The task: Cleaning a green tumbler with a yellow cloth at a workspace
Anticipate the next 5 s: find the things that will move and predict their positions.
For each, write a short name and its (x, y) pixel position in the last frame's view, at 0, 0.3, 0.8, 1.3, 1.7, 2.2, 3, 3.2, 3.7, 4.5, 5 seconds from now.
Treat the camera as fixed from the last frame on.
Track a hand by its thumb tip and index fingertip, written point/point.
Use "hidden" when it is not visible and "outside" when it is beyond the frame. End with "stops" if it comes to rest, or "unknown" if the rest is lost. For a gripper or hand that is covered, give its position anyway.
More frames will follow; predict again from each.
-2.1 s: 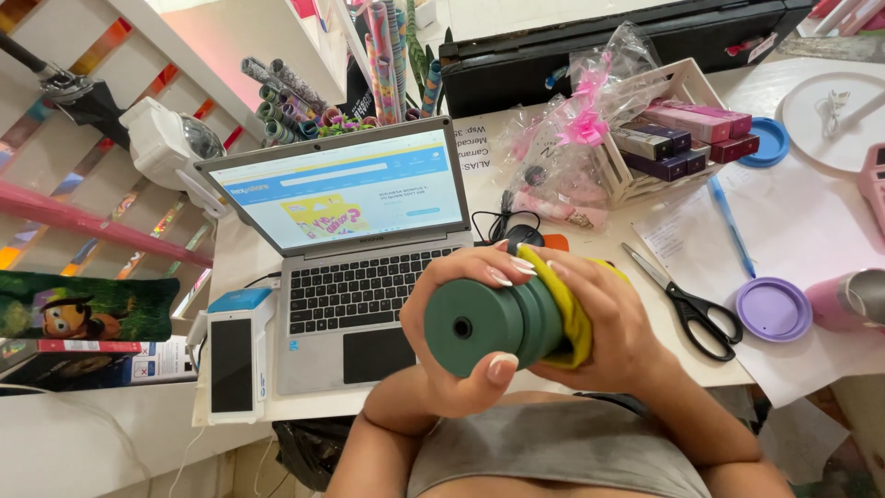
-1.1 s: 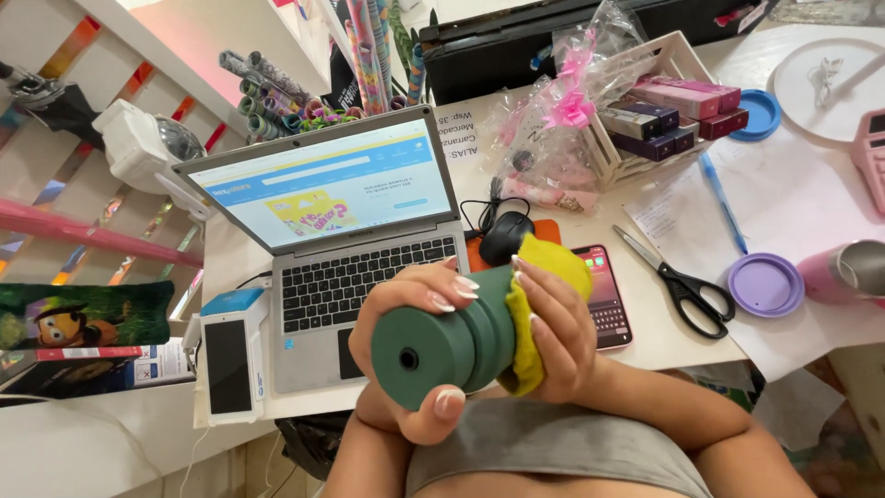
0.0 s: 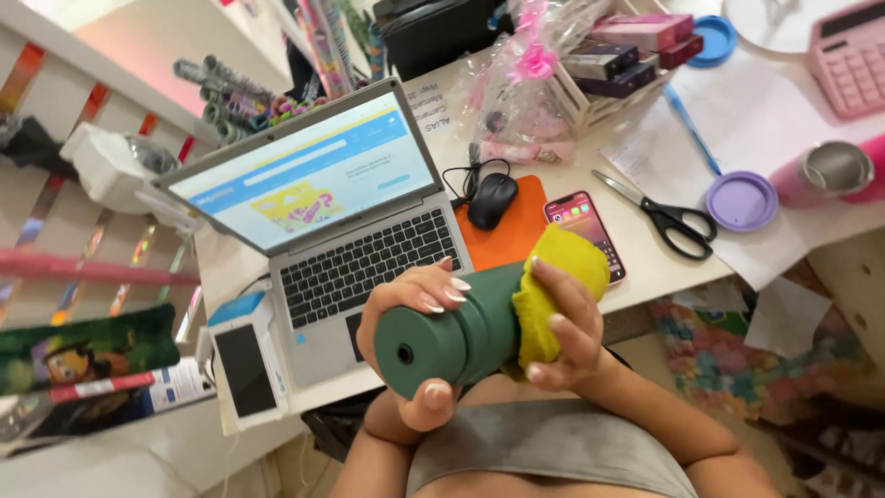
green tumbler: (470, 326) (457, 375) outside outside outside hidden hidden hidden hidden hidden hidden
yellow cloth: (559, 282) (539, 321) outside outside outside outside hidden hidden hidden hidden hidden
left hand: (454, 391)/(433, 317) (469, 439)/(462, 348) outside outside outside unknown
right hand: (533, 379)/(551, 325) (484, 385)/(519, 313) outside/(586, 421) outside outside outside unknown

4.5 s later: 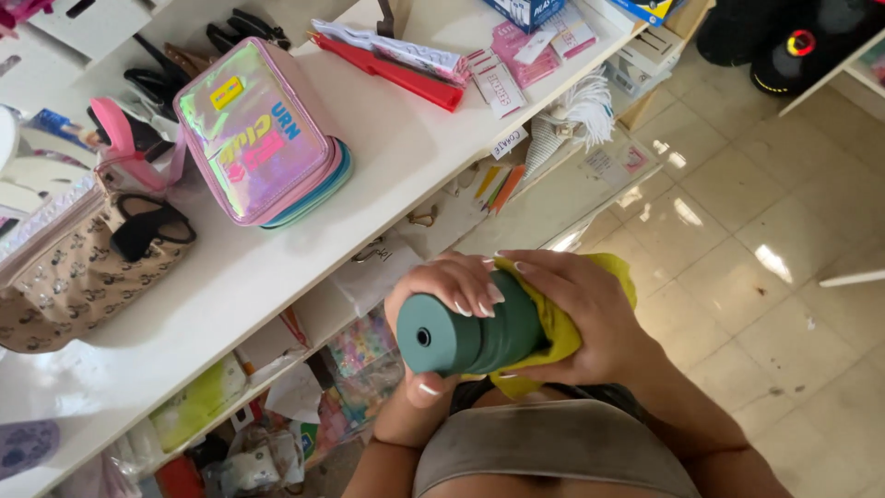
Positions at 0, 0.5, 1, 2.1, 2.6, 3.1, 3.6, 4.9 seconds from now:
green tumbler: (484, 324) (529, 314) (501, 377) outside outside outside outside outside
yellow cloth: (561, 318) (602, 274) (553, 315) outside outside outside outside outside
left hand: (428, 405)/(462, 312) (478, 425)/(489, 339) (507, 443)/(494, 368) outside outside outside outside outside
right hand: (499, 379)/(514, 267) (584, 353)/(557, 270) (550, 395)/(525, 310) outside outside outside outside outside

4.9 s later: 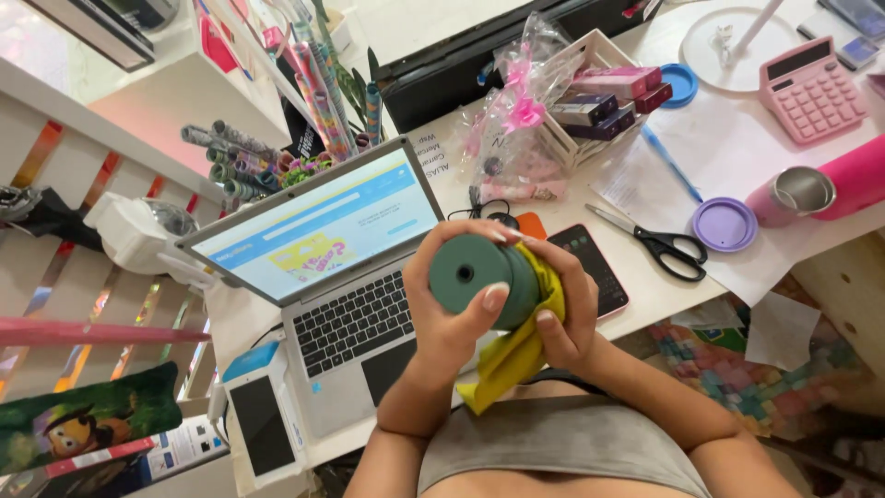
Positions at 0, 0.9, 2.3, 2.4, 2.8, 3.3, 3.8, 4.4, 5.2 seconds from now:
green tumbler: (492, 282) (441, 294) (478, 287) (483, 277) (465, 272) (482, 295) (472, 296) (469, 295) (489, 330)
yellow cloth: (523, 339) (512, 301) (525, 321) (533, 299) (529, 286) (543, 291) (525, 264) (532, 285) (557, 300)
left hand: (516, 287)/(505, 239) (402, 318)/(416, 266) (462, 296)/(469, 252) (486, 276)/(483, 241) (430, 284)/(440, 240) (463, 332)/(477, 279) (475, 336)/(453, 280) (431, 328)/(440, 272) (480, 404)/(506, 340)
right hand: (545, 319)/(530, 241) (467, 358)/(470, 247) (497, 351)/(504, 243) (491, 335)/(518, 241) (493, 326)/(502, 236) (513, 340)/(494, 245) (482, 317)/(504, 244) (489, 333)/(488, 240) (533, 360)/(495, 262)

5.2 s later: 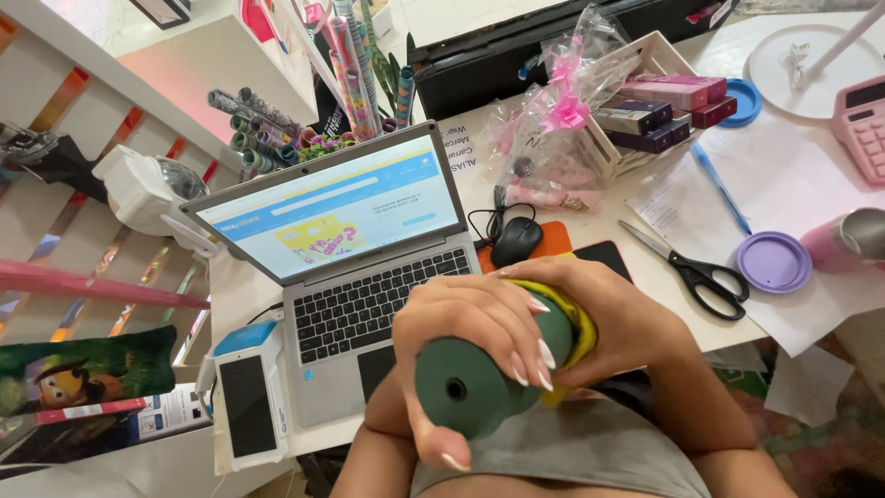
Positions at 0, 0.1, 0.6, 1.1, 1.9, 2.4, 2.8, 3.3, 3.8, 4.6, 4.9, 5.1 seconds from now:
green tumbler: (498, 360) (499, 342) (483, 285) (499, 278) (505, 260) (496, 244) (513, 258) (532, 287) (495, 266) (510, 281) (492, 283) (481, 285)
yellow cloth: (578, 326) (576, 321) (581, 269) (588, 338) (575, 348) (613, 280) (557, 304) (560, 362) (539, 298) (557, 311) (552, 307) (568, 308)
left hand: (476, 453)/(516, 373) (442, 410)/(485, 337) (434, 308)/(445, 256) (368, 257)/(418, 216) (478, 224)/(482, 173) (515, 231)/(475, 197) (570, 275)/(505, 221) (572, 322)/(556, 266) (518, 246)/(481, 198) (554, 279)/(505, 218) (489, 264)/(436, 212) (475, 269)/(425, 221)
right hand: (542, 390)/(512, 274) (534, 381)/(514, 267) (502, 322)/(534, 241) (553, 351)/(539, 242) (531, 346)/(523, 237) (508, 267)/(535, 224) (522, 282)/(553, 208) (538, 339)/(546, 255) (497, 322)/(535, 247) (504, 332)/(559, 243) (503, 351)/(569, 243) (519, 351)/(536, 289)

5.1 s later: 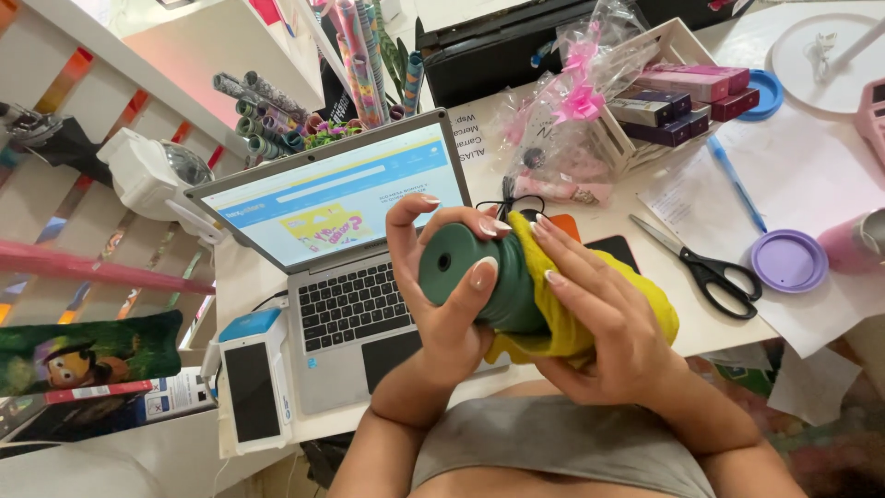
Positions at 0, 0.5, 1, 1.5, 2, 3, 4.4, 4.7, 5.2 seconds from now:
green tumbler: (492, 279) (494, 268) (530, 319) (502, 278) (512, 283) (523, 301) (495, 274) (496, 278) (496, 305)
yellow cloth: (581, 304) (577, 282) (592, 319) (615, 285) (606, 293) (581, 349) (620, 289) (594, 276) (595, 344)
left hand: (487, 263)/(436, 211) (531, 267)/(468, 246) (559, 374)/(523, 337) (481, 296)/(416, 242) (450, 324)/(381, 262) (512, 376)/(504, 249) (481, 254)/(456, 230) (506, 270)/(461, 249) (444, 317)/(403, 278)
right hand: (528, 346)/(548, 284) (504, 308)/(536, 243) (554, 363)/(534, 246) (518, 324)/(545, 237) (555, 316)/(570, 223) (534, 356)/(542, 251) (506, 316)/(549, 244) (501, 307)/(552, 240) (557, 367)/(528, 258)

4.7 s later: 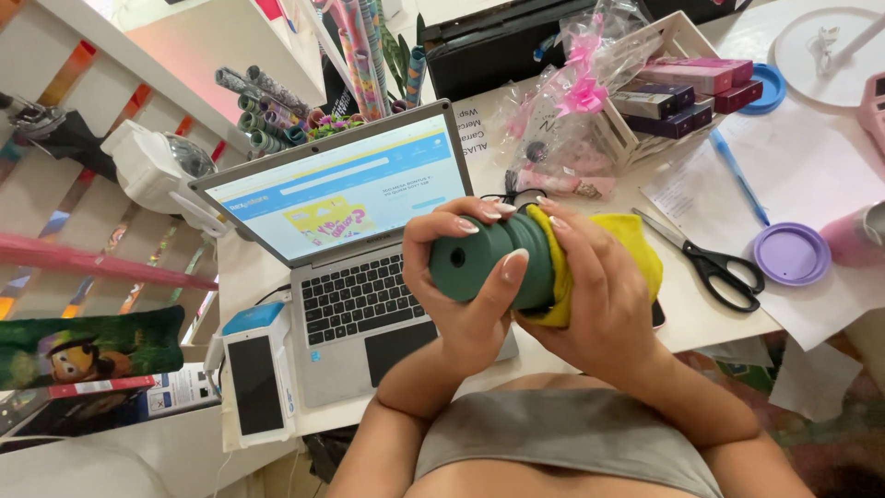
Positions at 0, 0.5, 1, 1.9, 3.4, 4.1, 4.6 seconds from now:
green tumbler: (503, 263) (504, 288) (494, 272) (505, 292) (516, 282) (576, 286) (542, 258)
yellow cloth: (600, 263) (600, 331) (617, 277) (598, 328) (573, 272) (585, 359) (583, 291)
left hand: (514, 254)/(468, 234) (452, 299)/(410, 263) (465, 271)/(416, 249) (473, 324)/(415, 271) (563, 295)/(473, 245) (638, 321)/(600, 244) (573, 301)/(509, 209)
right hand: (507, 296)/(558, 227) (562, 355)/(532, 247) (518, 301)/(551, 232) (555, 347)/(544, 242) (548, 312)/(567, 293) (566, 287)/(567, 219) (548, 299)/(600, 252)

